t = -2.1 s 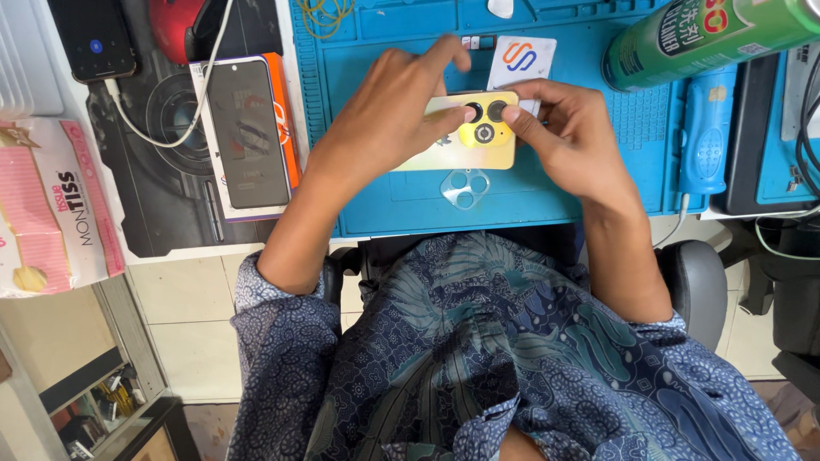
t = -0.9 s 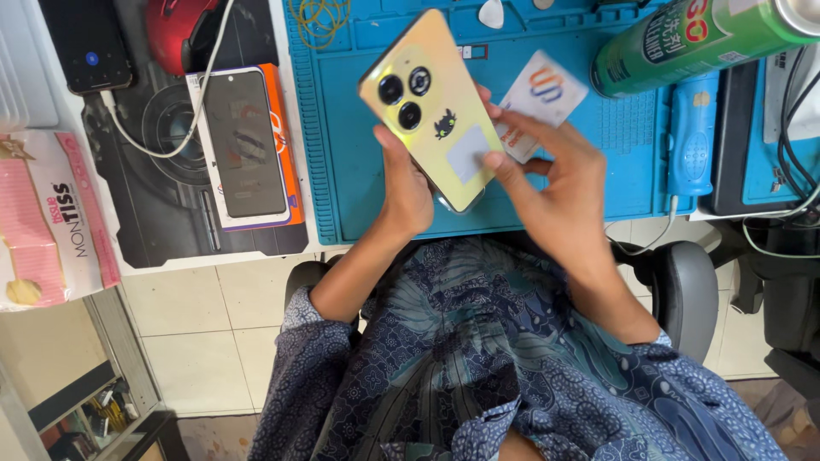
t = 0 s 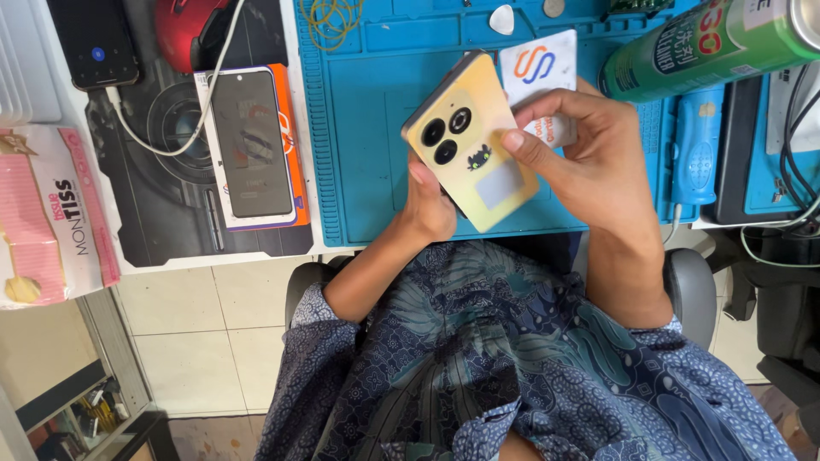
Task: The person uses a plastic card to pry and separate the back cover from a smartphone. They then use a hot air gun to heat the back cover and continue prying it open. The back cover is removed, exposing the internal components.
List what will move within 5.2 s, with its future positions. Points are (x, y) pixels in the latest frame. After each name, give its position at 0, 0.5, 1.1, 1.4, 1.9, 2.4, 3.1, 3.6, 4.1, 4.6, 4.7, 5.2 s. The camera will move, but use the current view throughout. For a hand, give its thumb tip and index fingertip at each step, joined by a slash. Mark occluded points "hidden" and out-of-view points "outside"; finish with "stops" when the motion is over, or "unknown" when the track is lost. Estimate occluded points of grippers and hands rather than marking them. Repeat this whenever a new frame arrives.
yellow phone back cover: (471, 141) (479, 147) (476, 156) (479, 157) (480, 159) (475, 157) (479, 165) (480, 167) (483, 164) (519, 168) (520, 170) (572, 146)
black smartphone body: (461, 134) (469, 141) (470, 148) (473, 150) (475, 152) (470, 153) (475, 158) (477, 160) (476, 162) (473, 154) (473, 153) (443, 139)
white plastic certificate card: (538, 85) (528, 48) (510, 46) (512, 49) (520, 50) (509, 52) (516, 59) (518, 60) (518, 58) (540, 52) (540, 50) (531, 59)
left hand: (416, 170)/(475, 107) (426, 162)/(491, 136) (419, 157)/(485, 131) (423, 159)/(490, 135) (427, 151)/(486, 135) (451, 128)/(470, 136) (455, 130)/(479, 135) (460, 131)/(481, 145) (452, 149)/(477, 145) (416, 124)/(468, 121) (415, 125)/(475, 117) (371, 118)/(432, 53)
right hand: (505, 139)/(514, 129) (501, 102)/(498, 92) (467, 101)/(477, 100) (474, 103)/(484, 108) (480, 104)/(489, 104) (453, 107)/(471, 101) (470, 108)/(482, 111) (475, 109)/(487, 117) (476, 108)/(485, 114) (550, 84)/(534, 106) (560, 79)/(536, 99) (582, 39)/(560, 86)

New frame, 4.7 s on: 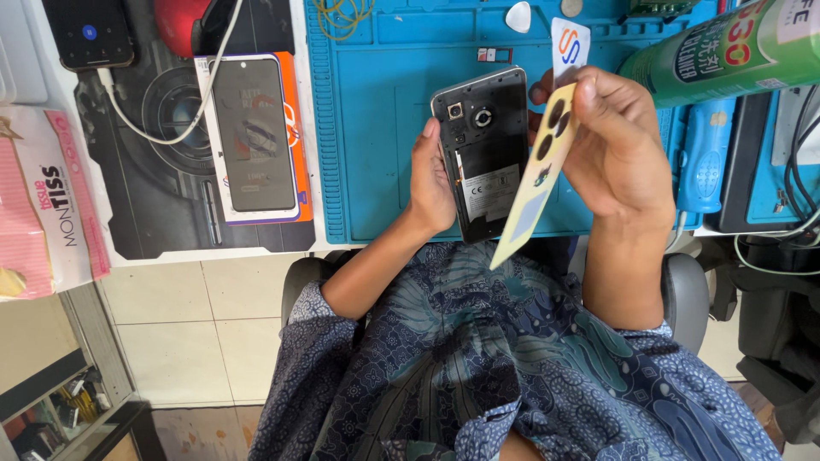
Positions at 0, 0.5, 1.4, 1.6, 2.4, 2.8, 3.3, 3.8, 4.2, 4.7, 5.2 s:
yellow phone back cover: (538, 174) (592, 153) (633, 132) (631, 132) (613, 123) (564, 133) (561, 128) (573, 117) (547, 120) (517, 135) (523, 121)
black smartphone body: (484, 154) (462, 142) (461, 151) (451, 154) (436, 160) (435, 165) (427, 179) (443, 118) (452, 123) stops
white plastic certificate card: (569, 54) (557, 63) (546, 89) (533, 89) (503, 79) (482, 67) (494, 54) (507, 42) (517, 31) (507, 34) (539, 18)
left hand: (428, 122)/(488, 117) (392, 114)/(454, 50) (410, 152)/(418, 71) (408, 161)/(405, 80) (408, 188)/(384, 96) (405, 191)/(392, 77) (401, 206)/(392, 113) (426, 151)/(381, 68) (431, 162)/(395, 78) (444, 171)/(391, 89) (484, 220)/(472, 160)
right hand: (588, 85)/(559, 103) (612, 45)/(585, 92) (611, 35)/(588, 107) (609, 34)/(570, 108) (580, 20)/(492, 76) (531, 46)/(477, 58) (562, 25)/(553, 24) (574, 17)/(581, 24) (544, 33)/outside (494, 69)/(508, 21) (525, 38)/(541, 6)

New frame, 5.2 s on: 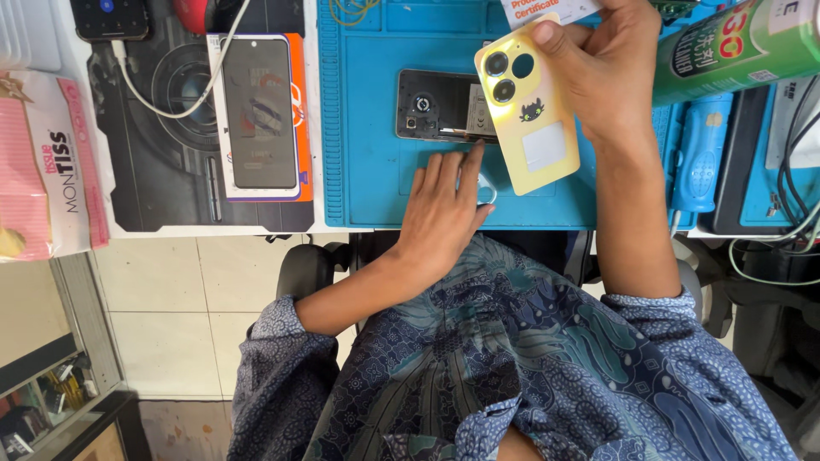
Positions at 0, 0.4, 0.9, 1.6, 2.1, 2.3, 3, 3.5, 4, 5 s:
yellow phone back cover: (529, 109) (532, 109) (528, 104) (516, 88) (506, 91) (505, 94) (501, 110) (500, 103) (496, 101) (479, 99)
white plastic certificate card: (548, 8) (554, 2) outside outside outside (567, 2) (552, 6) (559, 5) (558, 5) (545, 5)
clear camera lens cover: (478, 187) (443, 87) (511, 64) (514, 51) (506, 43) (504, 43) (494, 46) (469, 18) (493, 42) (477, 47)
left hand: (486, 209)/(477, 148) (468, 100)/(469, 68) (491, 42)/(493, 22) (481, 52)/(469, 42) (478, 46)/(471, 26) (475, 39)/(476, 9) (483, 39)/(490, 4) (474, 69)/(474, 47) (483, 68)/(482, 40) (491, 64)/(463, 12)
right hand: (534, 26)/outside (539, 21)/outside (553, 19)/outside (571, 11)/outside (561, 14)/outside (553, 17)/outside (538, 28)/outside (545, 21)/outside (539, 24)/outside (520, 38)/outside

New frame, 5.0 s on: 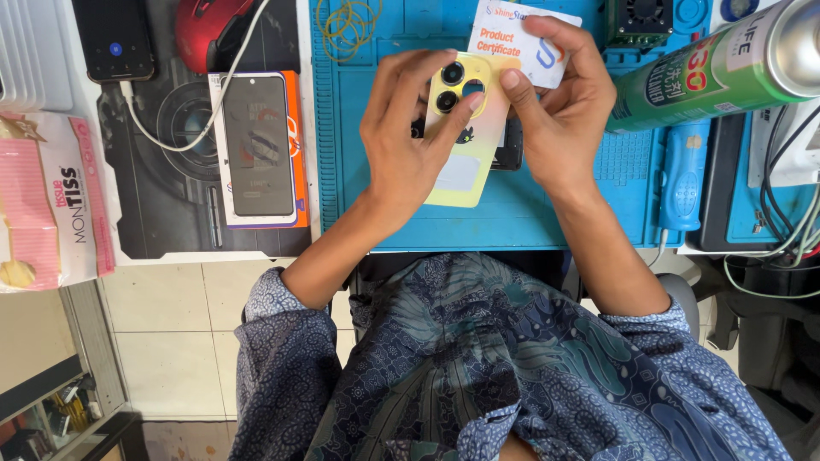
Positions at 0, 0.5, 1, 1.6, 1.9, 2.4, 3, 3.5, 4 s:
yellow phone back cover: (466, 128) (467, 128) (479, 131) (481, 131) (486, 127) (487, 131) (483, 134) (478, 115) (484, 114)
white plastic certificate card: (524, 44) (517, 42) (531, 42) (532, 44) (541, 42) (536, 43) (528, 46) (542, 36) (518, 79)
clear camera lens cover: (460, 86) (459, 86) (469, 86) (472, 90) (478, 85) (475, 87) (469, 93) (458, 81) (464, 78)
left hand: (476, 97)/(448, 53) (475, 99)/(443, 56) (446, 88)/(423, 31) (450, 93)/(452, 92) (455, 94)/(457, 68) (453, 87)/(460, 54) (449, 89)/(452, 44) (437, 76)/(447, 57) (443, 79)/(444, 38)
right hand: (502, 72)/(530, 36) (489, 82)/(523, 34) (497, 78)/(535, 34) (499, 80)/(536, 36) (504, 77)/(547, 32) (503, 79)/(543, 35) (496, 86)/(534, 36) (525, 69)/(546, 31) (496, 83)/(506, 91)

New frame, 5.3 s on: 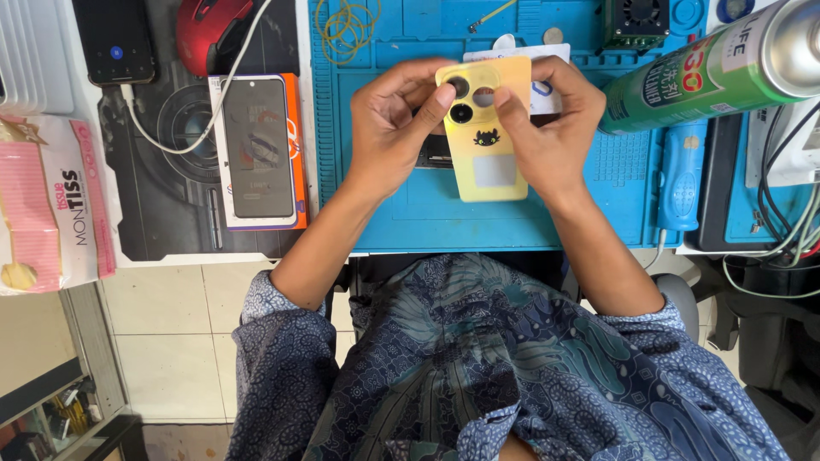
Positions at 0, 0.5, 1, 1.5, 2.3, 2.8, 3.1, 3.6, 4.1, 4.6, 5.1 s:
yellow phone back cover: (486, 131) (485, 138) (487, 140) (480, 139) (469, 147) (478, 154) (483, 154) (480, 149) (486, 137) (487, 141) (482, 133)
clear camera lens cover: (470, 97) (475, 101) (477, 104) (470, 107) (463, 112) (467, 110) (471, 109) (467, 106) (474, 95) (475, 97) (472, 82)
left hand: (450, 90)/(454, 59) (454, 96)/(466, 67) (453, 94)/(469, 73) (466, 105)/(438, 23) (469, 110)/(463, 75) (470, 99)/(477, 75) (475, 103)/(479, 81) (490, 123)/(483, 77) (464, 112)/(434, 44) (449, 111)/(448, 109) (444, 103)/(440, 79)
right hand: (497, 88)/(511, 88) (500, 88)/(515, 89) (499, 87)/(508, 89) (495, 93)/(502, 92) (500, 90)/(495, 87) (503, 80)/(496, 86) (503, 80)/(495, 87) (507, 76)/(494, 81) (499, 88)/(497, 71) (499, 85)/(499, 71) (501, 83)/(498, 58)

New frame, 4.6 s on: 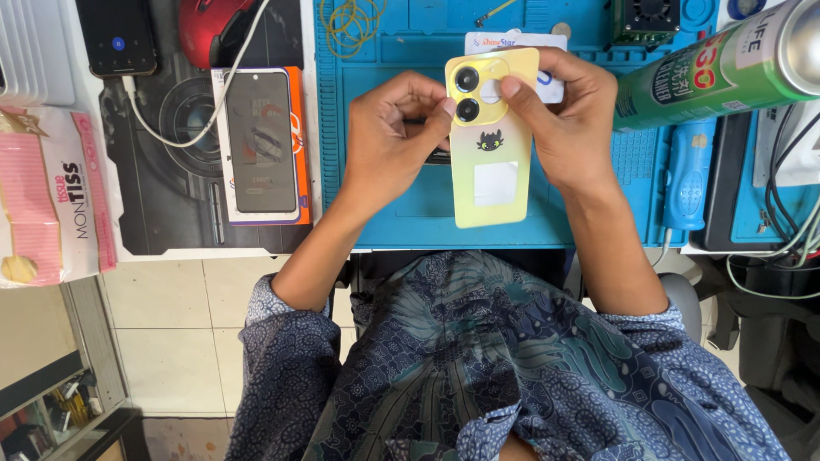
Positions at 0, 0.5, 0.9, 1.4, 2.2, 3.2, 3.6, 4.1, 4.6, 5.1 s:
yellow phone back cover: (491, 137) (485, 129) (439, 89) (421, 34) (429, 44) (436, 13) (432, 27) (470, 95) (478, 133) (477, 154)
white plastic certificate card: (516, 67) (519, 63) (552, 50) (563, 125) (555, 165) (548, 163) (544, 165) (552, 186) stops
clear camera lens cover: (479, 92) (476, 77) (415, 39) (367, 22) (385, 57) hidden hidden hidden hidden hidden
left hand: (453, 107)/(451, 104) (447, 99)/(443, 74) (397, 64)/(384, 8) (380, 45)/(344, 17) (387, 87)/(381, 44) outside/(365, 1) outside/(362, 15) (416, 20)/(425, 35) (399, 96)/(493, 68) (418, 112)/(517, 98)
right hand: (504, 80)/(503, 65) (505, 78)/(503, 53) (534, 55)/(537, 23) (553, 128)/(574, 78) (539, 176)/(564, 123) (528, 184)/(554, 138) (527, 188)/(553, 137) (524, 96)/(556, 45) (530, 144)/(527, 135) (670, 179)/(692, 170)

